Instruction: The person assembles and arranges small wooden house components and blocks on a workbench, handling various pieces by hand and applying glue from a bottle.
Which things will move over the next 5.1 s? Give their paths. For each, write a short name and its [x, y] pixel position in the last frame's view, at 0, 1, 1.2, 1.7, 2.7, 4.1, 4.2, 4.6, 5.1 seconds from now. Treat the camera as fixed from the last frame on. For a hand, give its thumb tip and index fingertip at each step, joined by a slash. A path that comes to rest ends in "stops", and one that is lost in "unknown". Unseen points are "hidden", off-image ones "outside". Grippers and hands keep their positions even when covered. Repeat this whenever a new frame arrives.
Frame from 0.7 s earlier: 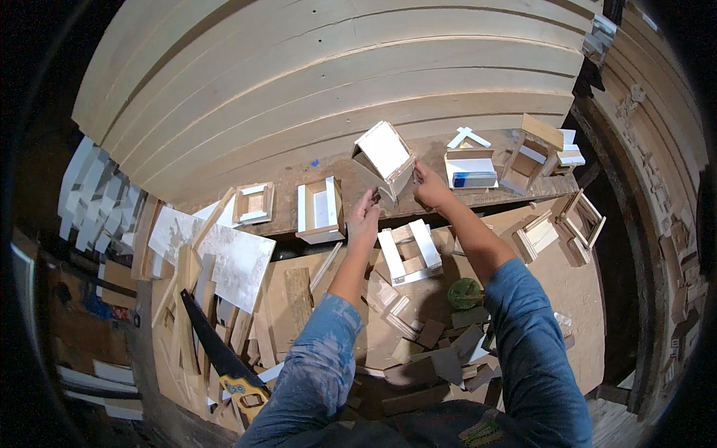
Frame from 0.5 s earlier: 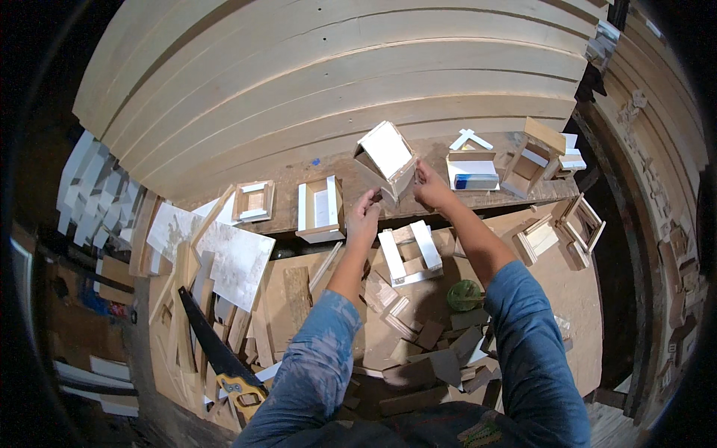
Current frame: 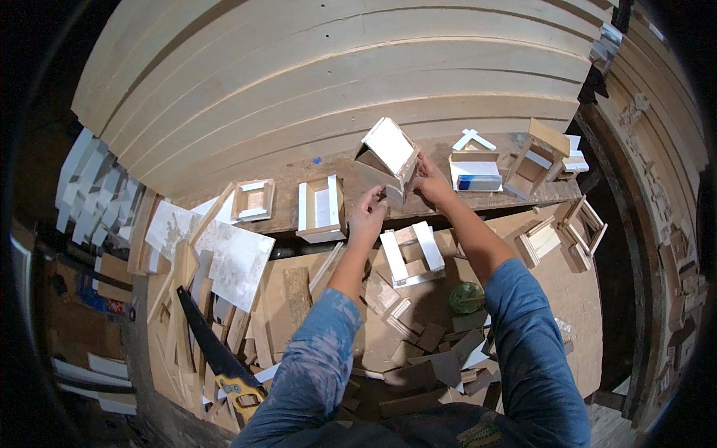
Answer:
small arched wooden piece: hidden [389, 193] [388, 192] [377, 198] [373, 224] [361, 195] [349, 209] [329, 349] [313, 429]
left hand: [385, 203]/[381, 188] [402, 198]/[383, 184] [401, 197]/[382, 184] [391, 201]/[376, 186] [366, 223]/[368, 205] [345, 186]/[356, 183] [329, 203]/[348, 194] [304, 350]/[335, 323] [288, 427]/[315, 414]
right hand: [412, 183]/[413, 151] [410, 184]/[413, 150] [410, 184]/[413, 150] [410, 186]/[414, 152] [421, 161]/[421, 150] [438, 166]/[431, 159] [437, 177]/[433, 166] [577, 238]/[557, 229] [518, 421]/[503, 426]

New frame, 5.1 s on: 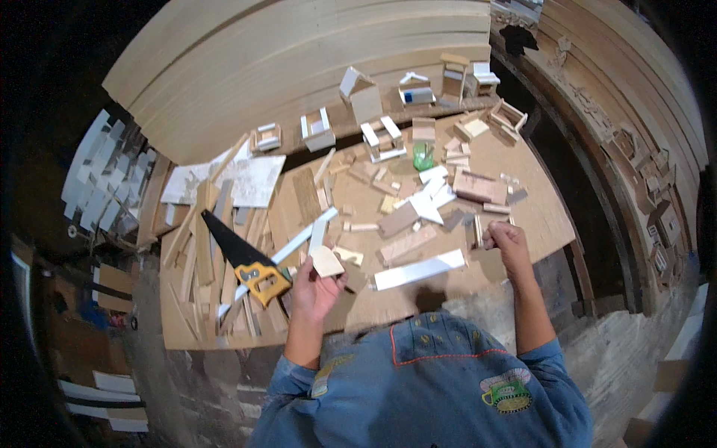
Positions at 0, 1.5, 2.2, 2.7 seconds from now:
small arched wooden piece: [326, 261] [365, 249] [359, 242] [367, 220]
left hand: [305, 258]/[326, 244] [344, 253]/[359, 232] [339, 243]/[349, 226] [348, 221]/[360, 205]
right hand: [492, 224]/[484, 238] [448, 153]/[446, 142] [430, 153]/[429, 140] [398, 121]/[404, 108]

